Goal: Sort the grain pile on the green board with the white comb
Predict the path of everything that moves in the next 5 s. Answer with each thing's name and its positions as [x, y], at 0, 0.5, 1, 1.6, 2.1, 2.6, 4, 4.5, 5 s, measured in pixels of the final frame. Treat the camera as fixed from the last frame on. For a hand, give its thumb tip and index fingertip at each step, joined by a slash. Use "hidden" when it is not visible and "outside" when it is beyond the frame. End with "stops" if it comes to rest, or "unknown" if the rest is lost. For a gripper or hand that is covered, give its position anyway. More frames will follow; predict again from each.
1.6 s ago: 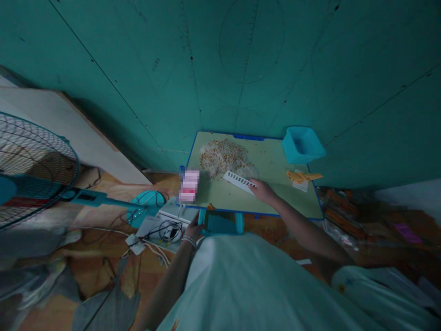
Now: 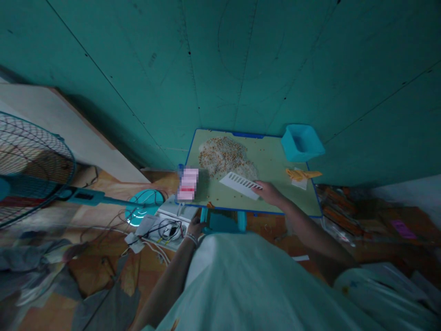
white slotted comb: [241, 185] [256, 197] [249, 183] [233, 185] [224, 188] [219, 196] [222, 175] [225, 176] [223, 178]
right hand: [252, 189]/[248, 187] [266, 201]/[264, 199] [259, 189]/[257, 186] [242, 187]/[239, 186] [233, 190]/[230, 190] [229, 197]/[225, 196] [236, 178]/[229, 175] [239, 177]/[230, 175] [236, 178]/[229, 178]

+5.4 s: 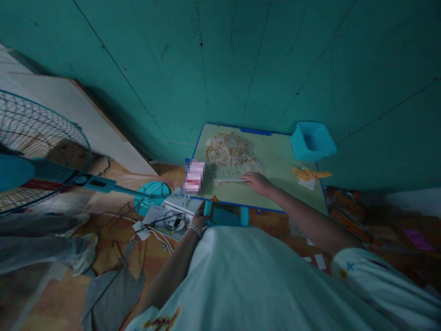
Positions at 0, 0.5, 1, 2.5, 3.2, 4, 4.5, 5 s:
white slotted comb: [233, 180] [233, 182] [234, 189] [255, 201] [235, 187] [236, 193] [240, 198] [240, 194]
right hand: [246, 181]/[237, 180] [247, 186]/[240, 183] [250, 191]/[243, 190] [265, 204]/[262, 202] [245, 189]/[241, 188] [247, 194]/[243, 194] [250, 200]/[245, 199] [250, 195]/[246, 194]

